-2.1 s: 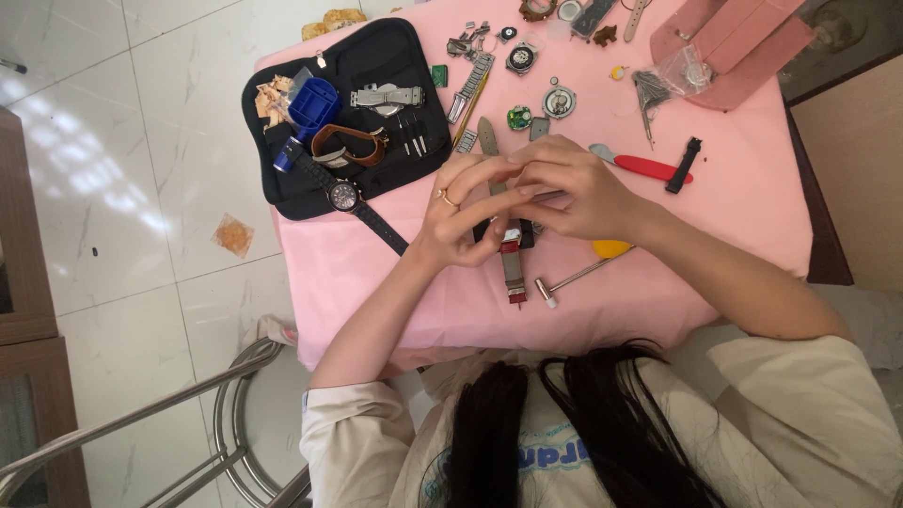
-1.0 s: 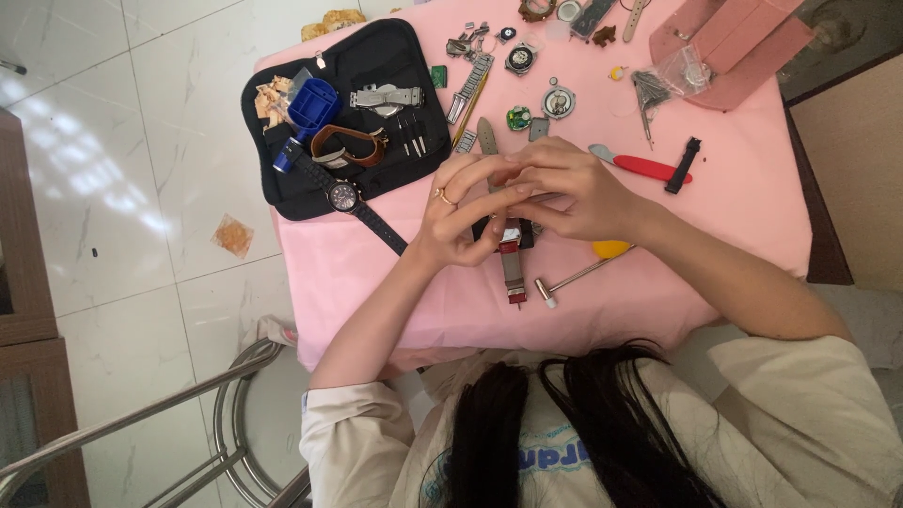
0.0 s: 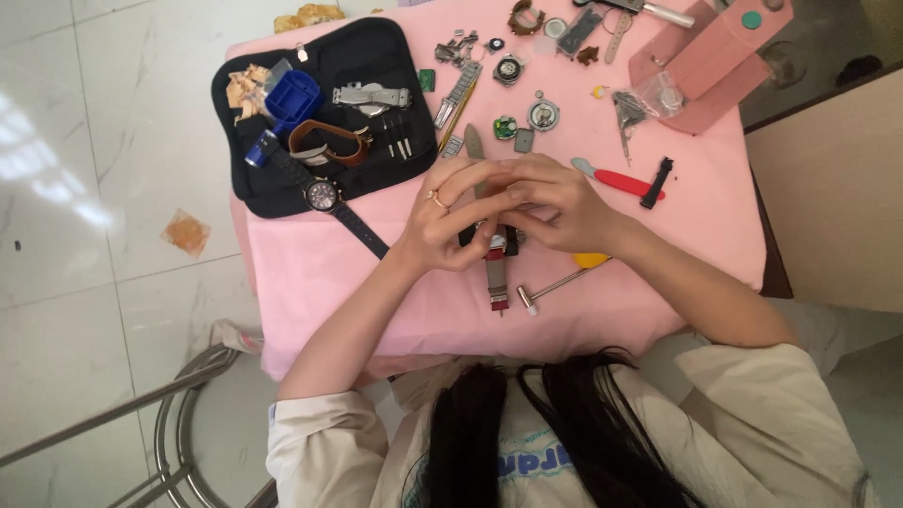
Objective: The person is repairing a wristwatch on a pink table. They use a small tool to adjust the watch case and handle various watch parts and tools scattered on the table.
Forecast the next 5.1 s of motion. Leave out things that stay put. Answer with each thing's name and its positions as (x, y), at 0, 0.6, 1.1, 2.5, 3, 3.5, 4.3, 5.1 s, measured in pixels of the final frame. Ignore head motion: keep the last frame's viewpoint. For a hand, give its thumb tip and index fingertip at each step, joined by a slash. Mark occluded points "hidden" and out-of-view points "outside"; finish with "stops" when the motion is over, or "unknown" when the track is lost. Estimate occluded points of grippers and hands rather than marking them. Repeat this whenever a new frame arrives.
right hand: (491, 214)/(490, 206) (496, 217)/(509, 199) (495, 218)/(502, 201) (494, 214)/(504, 206) (497, 216)/(517, 202) (499, 216)/(507, 198) stops

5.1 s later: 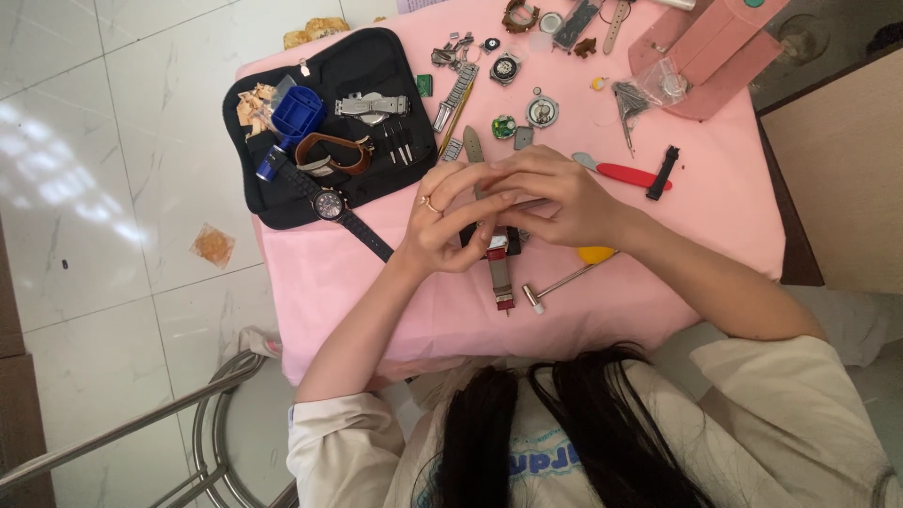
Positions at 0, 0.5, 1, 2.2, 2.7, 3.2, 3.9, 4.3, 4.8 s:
left hand: (492, 224)/(515, 197) (492, 223)/(516, 197) (494, 225)/(518, 198) (492, 222)/(516, 194) (491, 222)/(518, 194) (484, 238)/(518, 194) (482, 249)/(512, 197) (479, 241)/(510, 193) (479, 238)/(508, 194)
right hand: (490, 217)/(497, 200) (491, 215)/(501, 201) (492, 214)/(507, 200) (490, 215)/(491, 205) (488, 217)/(492, 199) (490, 210)/(487, 206) (483, 212)/(482, 208) stops

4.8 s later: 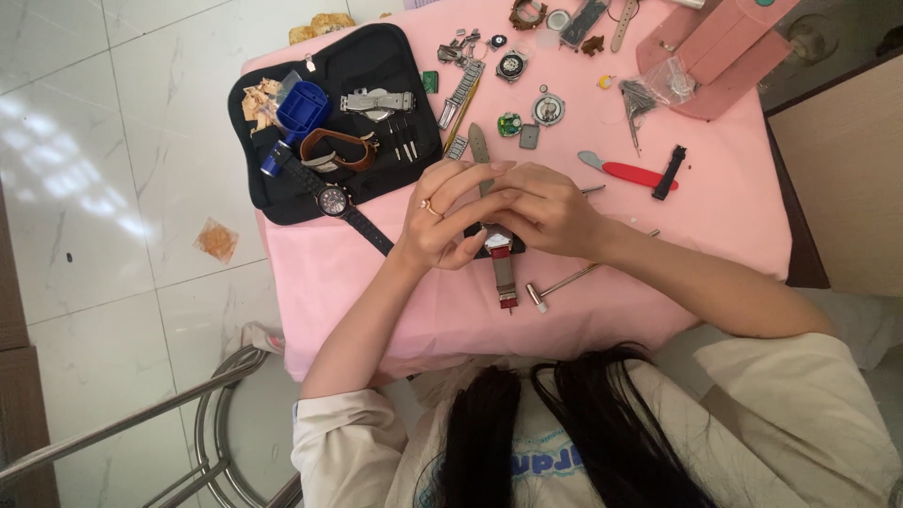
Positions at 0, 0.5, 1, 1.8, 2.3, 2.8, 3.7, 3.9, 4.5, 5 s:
wristwatch with red strap: (497, 237) (497, 237) (497, 237) (497, 237) (497, 237) (497, 237) (497, 237) (497, 237) (497, 237) (493, 207)
black watch case holder: (502, 243) (502, 243) (502, 243) (502, 243) (502, 243) (502, 243) (491, 224) (491, 217) (503, 203) (504, 203)
silver watch case back: (497, 238) (497, 238) (497, 238) (497, 238) (497, 238) (497, 238) (485, 222) (483, 213) (488, 203) hidden
left hand: (483, 236)/(513, 192) (479, 227)/(506, 185) (477, 215)/(506, 177) (492, 219)/(513, 187) (515, 236)/(523, 208) (471, 274)/(513, 202) (478, 256)/(513, 199) (480, 247)/(508, 190) (491, 234)/(510, 166) (433, 161)/(443, 120)
right hand: (483, 207)/(482, 204) (480, 206)/(481, 201) (481, 202)/(485, 197) (488, 207)/(499, 201) (530, 153)/(537, 144) (534, 170)/(537, 157) (535, 210)/(505, 176) (531, 241)/(489, 166) (525, 229)/(491, 153) (517, 224)/(491, 158)

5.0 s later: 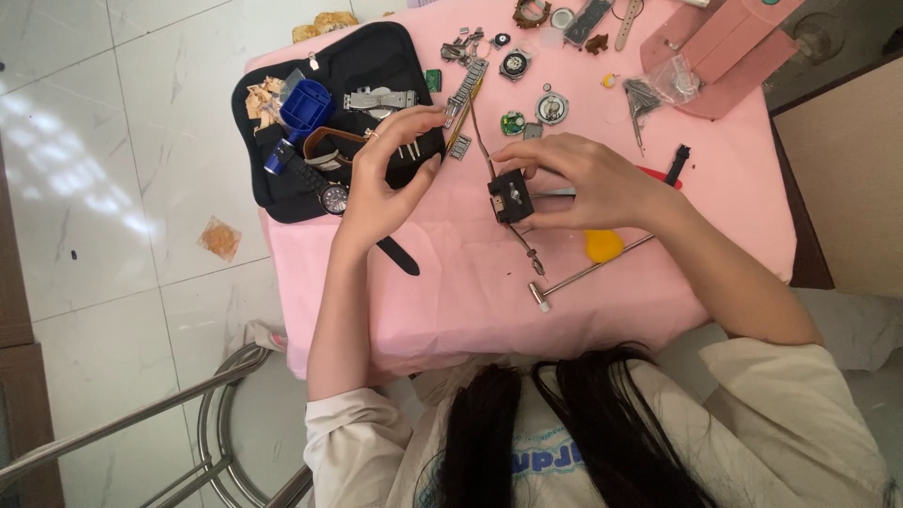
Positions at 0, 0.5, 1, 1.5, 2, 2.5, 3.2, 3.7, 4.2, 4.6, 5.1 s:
wristwatch with red strap: (498, 202) (483, 209) (469, 200) (479, 192) (483, 192) (500, 190) (536, 198) (531, 198) stops
black watch case holder: (509, 198) (498, 205) (481, 207) (489, 192) (495, 190) (514, 181) (540, 185) (530, 190) stops
left hand: (437, 158)/(447, 117) (442, 152)/(453, 118) (435, 147)/(445, 114) (429, 146)/(439, 121) (430, 145)/(440, 123) (450, 152)/(454, 119) (499, 196)/(497, 189) (482, 197)/(480, 202) (481, 199)/(479, 202) (480, 196)/(478, 202) (475, 194)/(476, 202)
right hand: (520, 222)/(495, 155) (498, 230)/(482, 180) (474, 234)/(458, 197) (482, 221)/(462, 181) (488, 220)/(465, 181) (506, 209)/(482, 171) (571, 151)/(517, 142) (557, 143)/(501, 144) (555, 145)/(499, 148) stops

